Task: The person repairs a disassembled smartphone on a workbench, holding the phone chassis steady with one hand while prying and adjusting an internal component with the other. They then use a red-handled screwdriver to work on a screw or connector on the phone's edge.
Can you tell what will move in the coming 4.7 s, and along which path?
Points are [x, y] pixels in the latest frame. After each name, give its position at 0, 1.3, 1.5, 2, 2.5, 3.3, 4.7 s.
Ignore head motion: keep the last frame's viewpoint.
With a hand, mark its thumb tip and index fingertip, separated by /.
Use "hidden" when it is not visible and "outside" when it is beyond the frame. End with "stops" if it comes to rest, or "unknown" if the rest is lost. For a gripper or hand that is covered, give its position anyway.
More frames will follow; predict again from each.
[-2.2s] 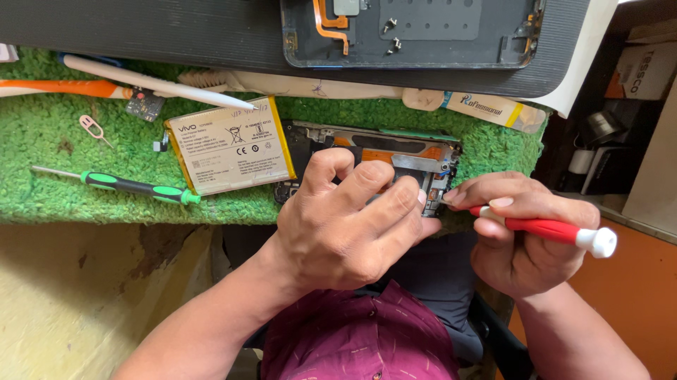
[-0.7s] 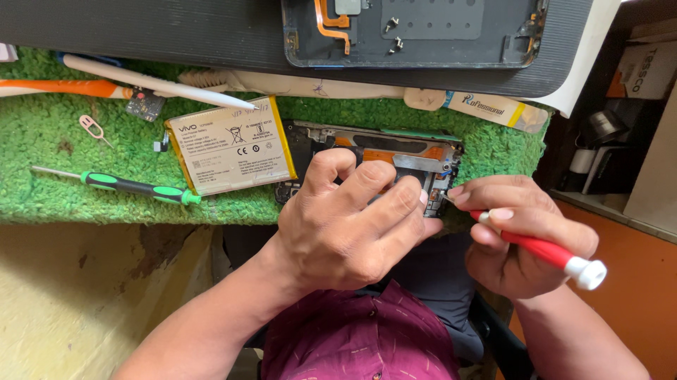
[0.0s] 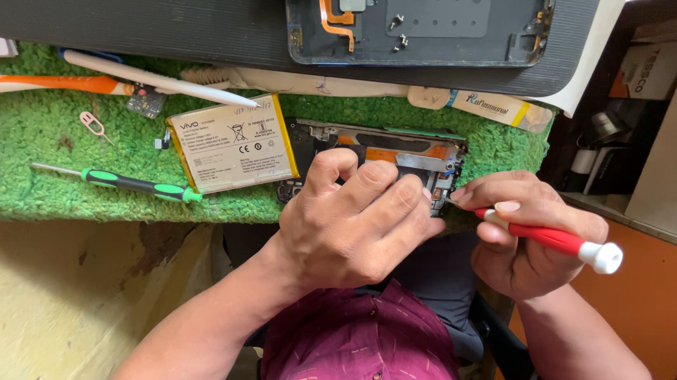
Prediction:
red-handled screwdriver with white cap: [534, 233] [547, 189] [548, 188] [529, 190] [536, 184] [536, 175] [572, 158]
left hand: [438, 223]/[421, 202] [440, 220]/[425, 200] [434, 222]/[419, 203] [437, 226]/[418, 207] [436, 226]/[419, 208] [437, 226]/[419, 208] [427, 197]/[420, 187]
right hand: [484, 221]/[505, 200] [502, 196]/[523, 176] [503, 194]/[521, 173] [479, 193]/[506, 175] [489, 191]/[510, 172] [491, 185]/[511, 167] [542, 172]/[545, 152]

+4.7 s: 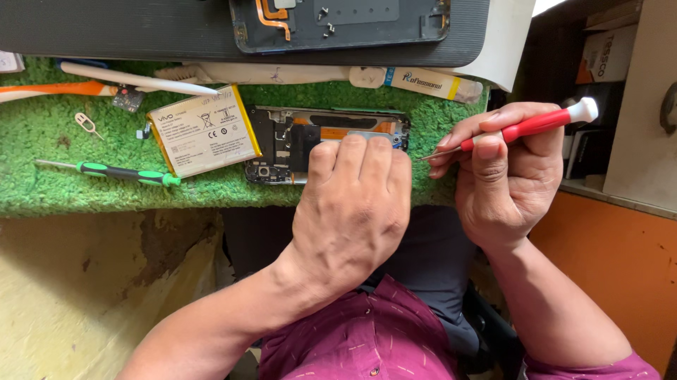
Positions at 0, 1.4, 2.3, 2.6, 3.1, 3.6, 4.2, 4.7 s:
red-handled screwdriver with white cap: [518, 130] [469, 166] [465, 154] [462, 141] [465, 119] [471, 124] stops
left hand: [393, 179]/[387, 170] [387, 198]/[383, 171] [399, 198]/[393, 165] [399, 198]/[388, 171] [398, 198]/[385, 164] [395, 199]/[382, 162] [388, 194]/[374, 158] [384, 189]/[364, 153]
right hand: [492, 145]/[496, 128] [429, 171]/[440, 151] [428, 160]/[460, 134] [423, 151]/[465, 113] [428, 136]/[454, 122] [434, 147]/[462, 124] stops

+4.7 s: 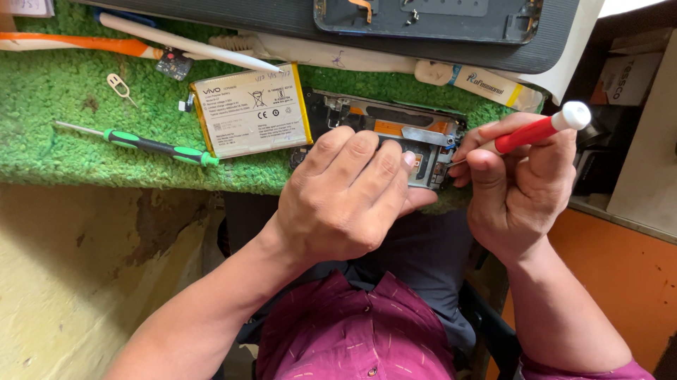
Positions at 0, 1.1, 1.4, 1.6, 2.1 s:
right hand: [477, 154]/[500, 136] [484, 150]/[499, 134] [479, 152]/[495, 132] [473, 149]/[490, 137] [491, 148]/[504, 129]

